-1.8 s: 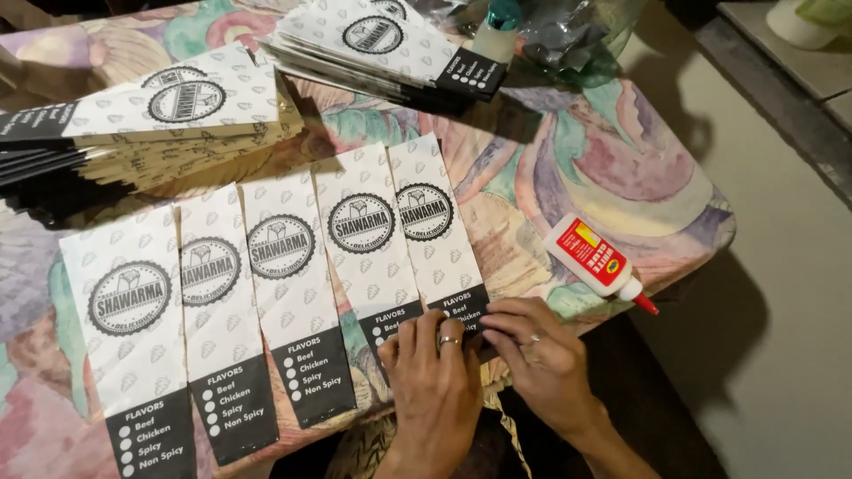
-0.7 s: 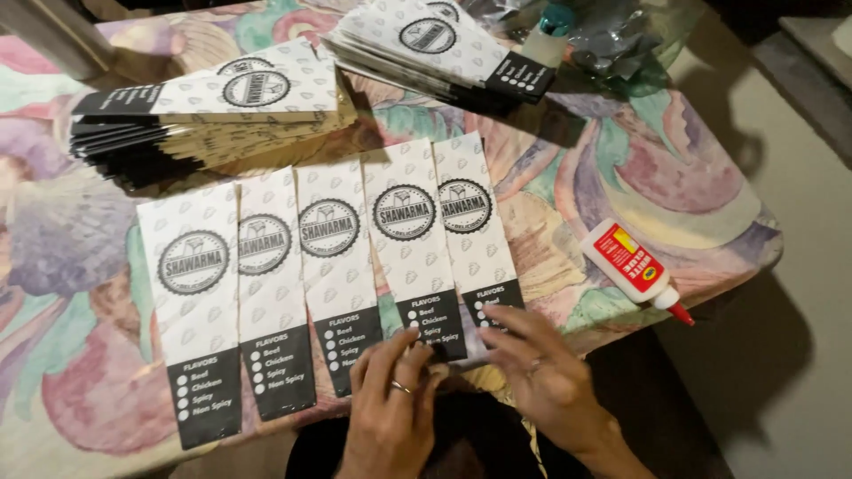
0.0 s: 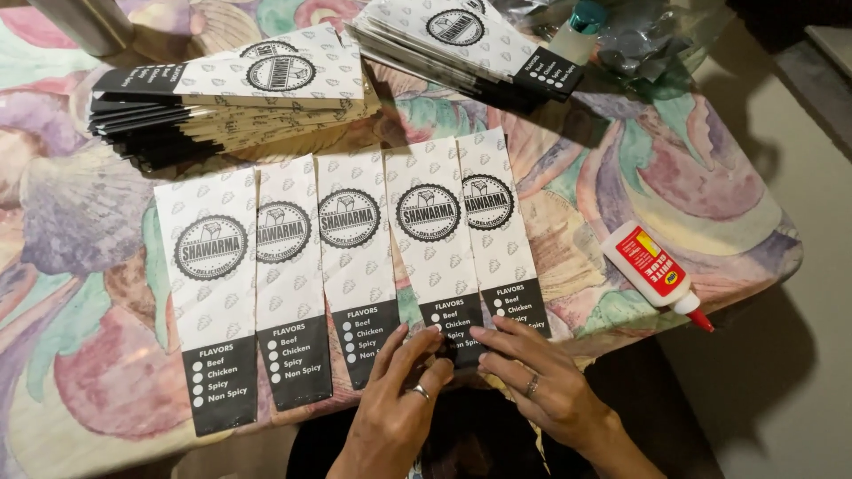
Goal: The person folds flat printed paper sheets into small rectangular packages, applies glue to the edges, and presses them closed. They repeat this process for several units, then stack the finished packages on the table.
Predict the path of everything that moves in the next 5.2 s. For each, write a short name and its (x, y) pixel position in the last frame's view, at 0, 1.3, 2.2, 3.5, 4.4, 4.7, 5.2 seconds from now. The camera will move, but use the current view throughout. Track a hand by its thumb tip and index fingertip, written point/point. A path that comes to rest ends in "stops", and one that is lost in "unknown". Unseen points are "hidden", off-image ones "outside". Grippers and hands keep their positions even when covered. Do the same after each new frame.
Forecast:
left hand: (446, 384)/(445, 364) (441, 346)/(439, 336) (450, 344)/(444, 333) (364, 403)/(359, 391) (352, 383)/(352, 375) (364, 369)/(348, 359) (363, 370)/(353, 355)
right hand: (493, 376)/(480, 357) (479, 340)/(474, 331) (479, 339)/(470, 326) (413, 392)/(401, 375) (401, 367)/(393, 355) stops

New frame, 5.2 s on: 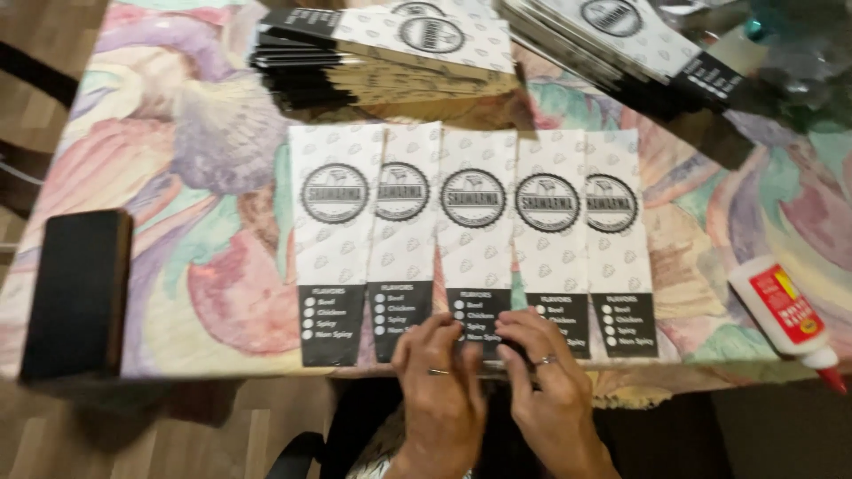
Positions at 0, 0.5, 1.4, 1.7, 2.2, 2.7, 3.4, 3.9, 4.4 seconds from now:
printed shawarma paper wrapper: (475, 243) (455, 243) stops
left hand: (465, 344)/(457, 328) (405, 369)/(407, 353) (383, 368)/(383, 368) (386, 356)/(376, 356) (387, 349)/(380, 335) (375, 349)/(375, 339) (303, 382)/(296, 353) (298, 386)/(297, 369) (305, 356)/(293, 360)
right hand: (506, 345)/(498, 331) (471, 366)/(462, 339) (426, 370)/(425, 353) (421, 360)/(426, 348) (426, 354)/(421, 340) (399, 357)/(420, 339) (339, 384)/(331, 355) (351, 381)/(344, 362) (345, 359)/(350, 361)

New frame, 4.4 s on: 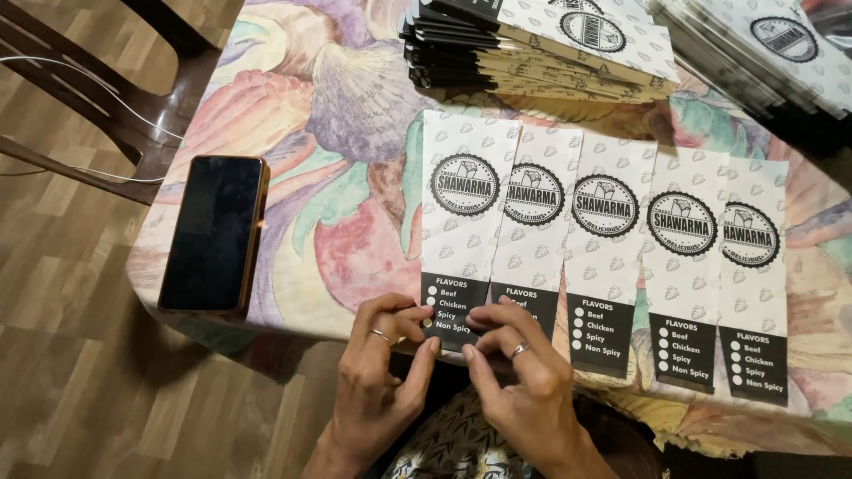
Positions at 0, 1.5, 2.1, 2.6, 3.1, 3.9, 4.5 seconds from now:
printed shawarma paper wrapper: (607, 253) (607, 253) (607, 253) (607, 253) (607, 253) (609, 225) (605, 210)
printed shawarma paper wrapper: (463, 234) (438, 227) (532, 273) (526, 276) (526, 276) hidden hidden
left hand: (431, 335)/(421, 337) (426, 314)/(396, 276) (650, 404)/(619, 350) unknown
right hand: (466, 346)/(473, 349) (630, 328)/(687, 284) (731, 375)/(794, 314) unknown

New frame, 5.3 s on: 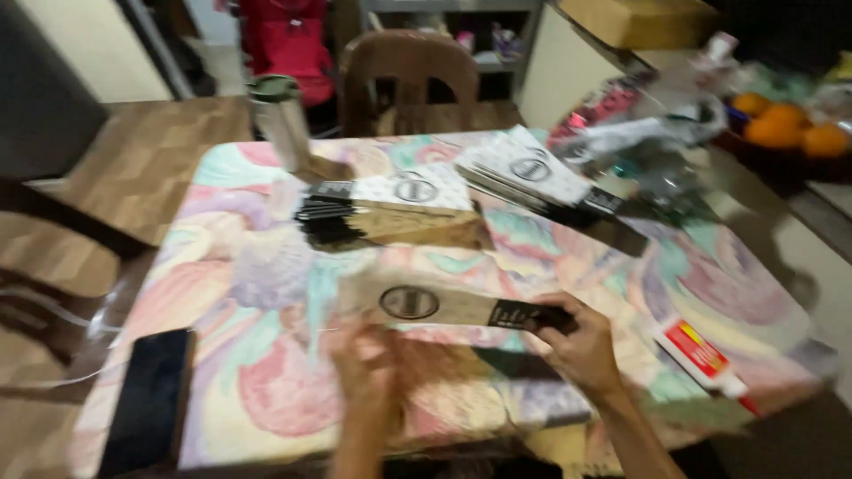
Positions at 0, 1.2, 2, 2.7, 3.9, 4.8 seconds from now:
printed shawarma paper wrapper: (446, 306) (495, 296) (502, 293) (497, 293) (557, 160) hidden
left hand: (386, 323)/(349, 305) (408, 315)/(396, 279) (409, 315)/(398, 282) (413, 315)/(402, 282) (526, 181)/(534, 137) (534, 199)/(529, 158)
right hand: (525, 322)/(529, 308) (567, 322)/(552, 302) (578, 322)/(574, 312) (580, 333)/(571, 308) (605, 209)/(615, 197) (541, 196)/(559, 178)

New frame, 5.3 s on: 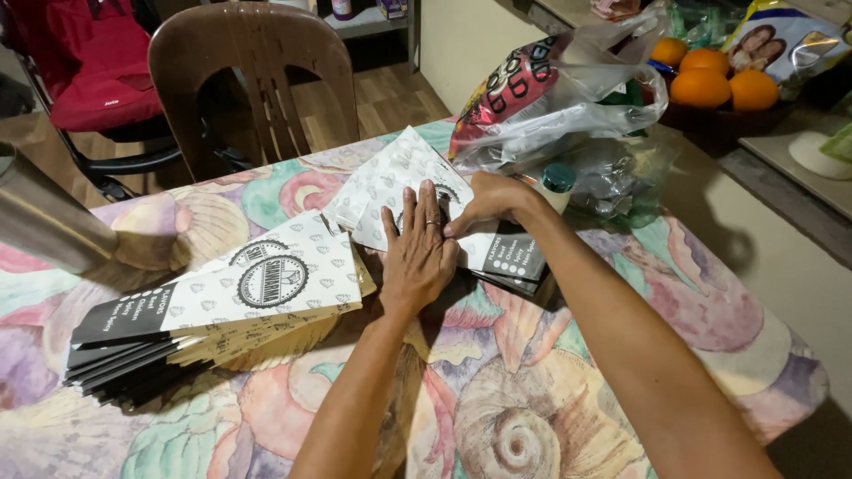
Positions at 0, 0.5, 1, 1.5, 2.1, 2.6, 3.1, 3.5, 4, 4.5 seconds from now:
stack of folded shawarma wrappers: (434, 220) (432, 217) (434, 214) (452, 212) (553, 464) outside outside outside outside outside
left hand: (450, 243)/(432, 185) (451, 244)/(433, 185) (452, 245)/(433, 184) (476, 230)/(429, 160) (487, 383)/(425, 391) outside/(379, 392) outside/(355, 397) outside/(375, 389) outside/(420, 411) outside/(403, 414)
right hand: (449, 233)/(474, 206) (451, 227)/(472, 188) (454, 222)/(471, 192) (481, 214)/(479, 172) outside outside/(537, 348) outside/(519, 362) (491, 465)/(530, 339) outside/(501, 351) outside/(655, 475)

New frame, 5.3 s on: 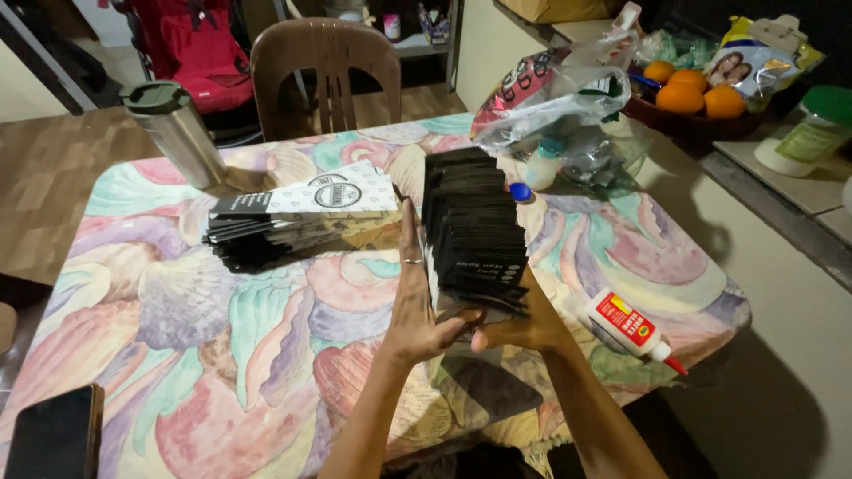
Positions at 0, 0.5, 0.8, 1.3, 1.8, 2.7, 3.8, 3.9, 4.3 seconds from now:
stack of folded shawarma wrappers: (475, 242) (480, 248) (483, 250) (483, 253) (482, 251) (490, 244) (501, 290) (500, 297) (480, 263)
left hand: (482, 315)/(405, 199) (482, 315)/(424, 197) (485, 313)/(423, 205) (476, 317)/(425, 207) (486, 317)/(423, 203) (474, 299)/(407, 218) (480, 337)/(460, 323) (478, 337)/(451, 333) (481, 334)/(472, 302)
right hand: (470, 348)/(466, 261) (475, 310)/(481, 256) (555, 298)/(536, 129) (574, 255)/(509, 126) (481, 318)/(500, 242) (483, 286)/(494, 254) (505, 300)/(534, 313) (504, 298)/(525, 304) (489, 331)/(502, 295)

